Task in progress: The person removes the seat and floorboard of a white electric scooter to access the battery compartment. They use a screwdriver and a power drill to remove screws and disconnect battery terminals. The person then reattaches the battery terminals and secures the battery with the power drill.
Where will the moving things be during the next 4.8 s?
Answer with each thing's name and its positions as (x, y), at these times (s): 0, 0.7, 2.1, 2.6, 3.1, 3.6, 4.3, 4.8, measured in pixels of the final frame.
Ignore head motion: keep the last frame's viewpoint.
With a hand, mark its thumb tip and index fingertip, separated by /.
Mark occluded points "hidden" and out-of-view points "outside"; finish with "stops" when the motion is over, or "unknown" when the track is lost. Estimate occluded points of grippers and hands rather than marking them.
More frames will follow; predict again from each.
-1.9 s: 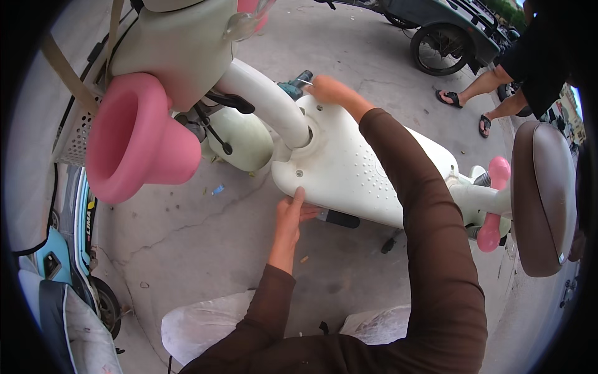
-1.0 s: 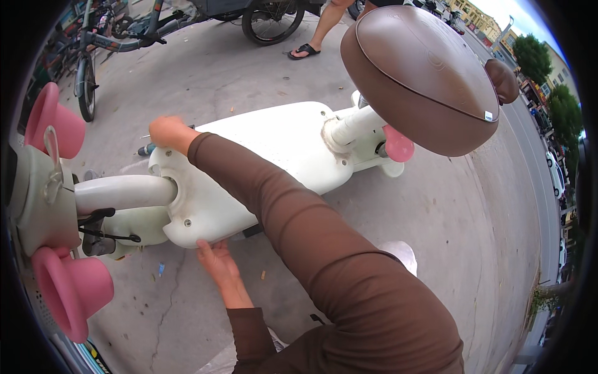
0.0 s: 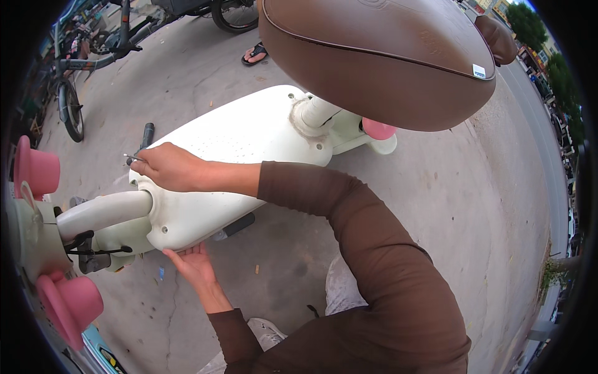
white floorboard cover: (234, 150) (213, 178) (226, 163) (219, 168) stops
yellow and black screwdriver: (135, 159) (340, 201) hidden hidden hidden hidden hidden hidden
left hand: (161, 250)/(175, 231) (156, 247)/(171, 235) (164, 246)/(175, 229) (168, 243)/(182, 225) (169, 241)/(183, 222) (171, 243)/(185, 224) (168, 242)/(181, 224) (166, 243)/(179, 225)
right hand: (135, 167)/(152, 172) (336, 184)/(330, 179) (327, 126)/(322, 122) (315, 127)/(316, 122) (320, 118)/(318, 113) (327, 114)/(324, 110) (330, 121)/(326, 114) (331, 125)/(333, 123)

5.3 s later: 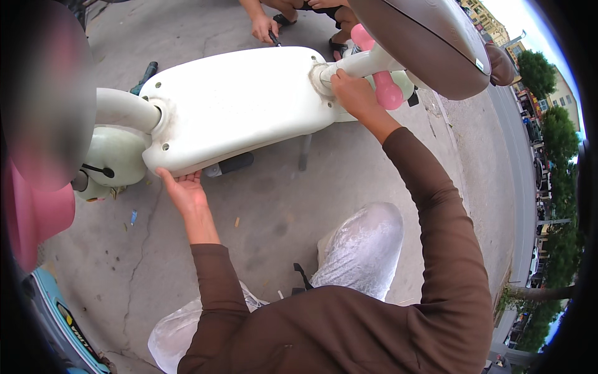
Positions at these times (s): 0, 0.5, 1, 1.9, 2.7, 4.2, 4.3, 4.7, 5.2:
white floorboard cover: (234, 103) (234, 101) (239, 103) (230, 102) (206, 107) (217, 109) (218, 109) stops
left hand: (155, 169)/(169, 156) (154, 167)/(169, 155) (155, 170)/(169, 155) (182, 143)/(185, 144) (161, 145)/(166, 153) (189, 139)/(187, 146) stops
right hand: (342, 88)/(340, 82) (336, 86)/(334, 82) (319, 83)/(316, 79) (320, 150)/(314, 149) (319, 145)/(316, 139) (311, 134)/(307, 133) (310, 134)/(306, 132) (311, 133)/(303, 134) (315, 131)/(308, 132)

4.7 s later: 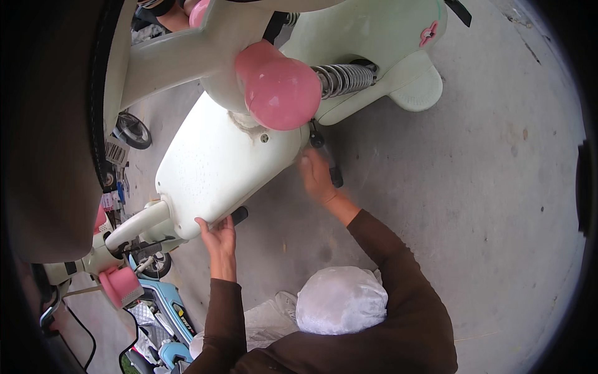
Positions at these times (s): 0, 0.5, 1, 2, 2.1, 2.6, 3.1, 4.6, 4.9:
white floorboard cover: (220, 164) (218, 164) (219, 165) (216, 160) (217, 162) (215, 164) (216, 162) (212, 166) (212, 182)
left hand: (194, 218)/(210, 209) (191, 217)/(207, 210) (190, 217)/(207, 212) (192, 215)/(208, 208) (194, 215)/(212, 206) (199, 208)/(213, 201) (207, 208)/(226, 198) (202, 210)/(220, 194) (207, 210)/(228, 196)
right hand: (302, 157)/(300, 159) (300, 157)/(299, 158) (301, 158)/(301, 167) (302, 153)/(305, 157) (303, 154)/(307, 157) (311, 150)/(316, 153) (302, 154)/(303, 156) (308, 142)/(313, 147) (312, 140)/(320, 141)

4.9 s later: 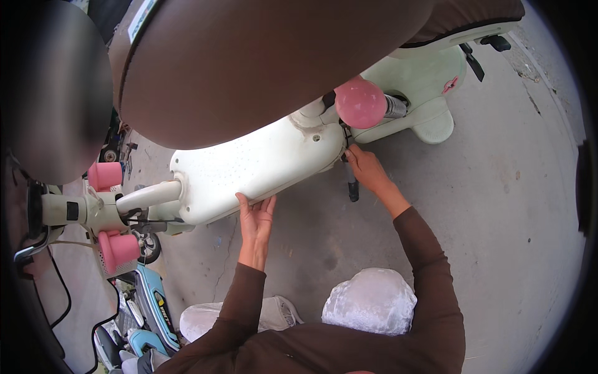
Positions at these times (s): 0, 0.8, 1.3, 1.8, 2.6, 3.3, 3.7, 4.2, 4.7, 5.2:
white floorboard cover: (248, 168) (250, 151) (251, 149) (256, 150) (243, 154) (240, 158) (245, 153) (245, 154) (245, 153) (251, 151)
yellow and black screwdriver: hidden (375, 173) (365, 154) (368, 146) (364, 146) (363, 156) (359, 156) (369, 153) (374, 136) (361, 107)
left hand: (238, 192)/(256, 186) (254, 191)/(281, 187) (191, 287)/(181, 264) (158, 343)/(144, 322) (196, 202)/(210, 198) (190, 205)/(203, 200) (190, 204)/(202, 199) (183, 209)/(198, 204) (194, 213)/(212, 204) (194, 209)/(217, 202)
right hand: (348, 152)/(353, 155) (358, 128)/(360, 145) (347, 124)/(351, 142) (351, 124)/(356, 138) (343, 117)/(349, 136) (340, 123)/(345, 144) (334, 124)/(342, 144) (350, 123)/(357, 136) (357, 109)/(359, 127) (350, 106)/(353, 123)

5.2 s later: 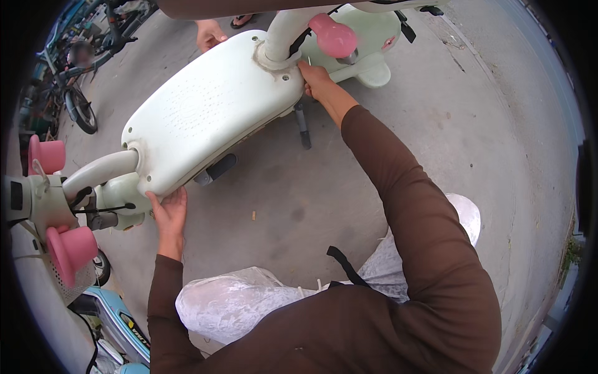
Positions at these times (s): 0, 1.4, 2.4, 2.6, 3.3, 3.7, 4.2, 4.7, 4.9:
white floorboard cover: (206, 110) (178, 133) (184, 137) (185, 137) (195, 131) (198, 128) (202, 120) stops
yellow and black screwdriver: (309, 63) hidden hidden hidden (305, 89) (311, 86) (325, 77) (319, 74) (319, 74)
left hand: (146, 190)/(167, 181) (191, 148)/(204, 159) (196, 144)/(206, 156) (195, 144)/(206, 157) (196, 140)/(206, 152) (195, 139)/(205, 148) (198, 137)/(204, 148) (202, 134)/(205, 147) (204, 133)/(206, 145)
right hand: (300, 62)/(302, 77) (302, 86)/(298, 86) (304, 86)/(299, 78) (307, 87)/(303, 80) (310, 90)/(301, 87) (304, 87)/(296, 95) (317, 72)/(315, 72) (310, 68)/(304, 68) (308, 70)/(307, 69)

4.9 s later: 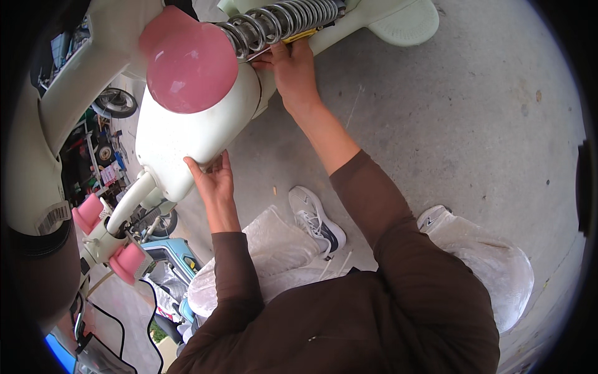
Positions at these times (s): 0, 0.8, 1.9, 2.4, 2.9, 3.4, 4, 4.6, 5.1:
yellow and black screwdriver: (295, 36) (296, 38) (294, 47) (294, 39) (298, 60) (301, 73) (281, 90) (288, 80) (297, 77)
left hand: (183, 158)/(201, 149) (182, 163)/(197, 152) (183, 164)/(204, 149) (187, 155)/(213, 139) (187, 158)/(205, 143) (184, 156)/(200, 142) (181, 161)/(198, 145) (182, 160)/(197, 145) (184, 155)/(203, 142)
right hand: (273, 39)/(273, 35) (273, 42)/(271, 40) (271, 49)/(269, 48) (273, 42)/(266, 41) (279, 59)/(276, 57) (281, 66)/(276, 70) (265, 81)/(264, 87) (268, 74)/(270, 81) (272, 70)/(273, 75)

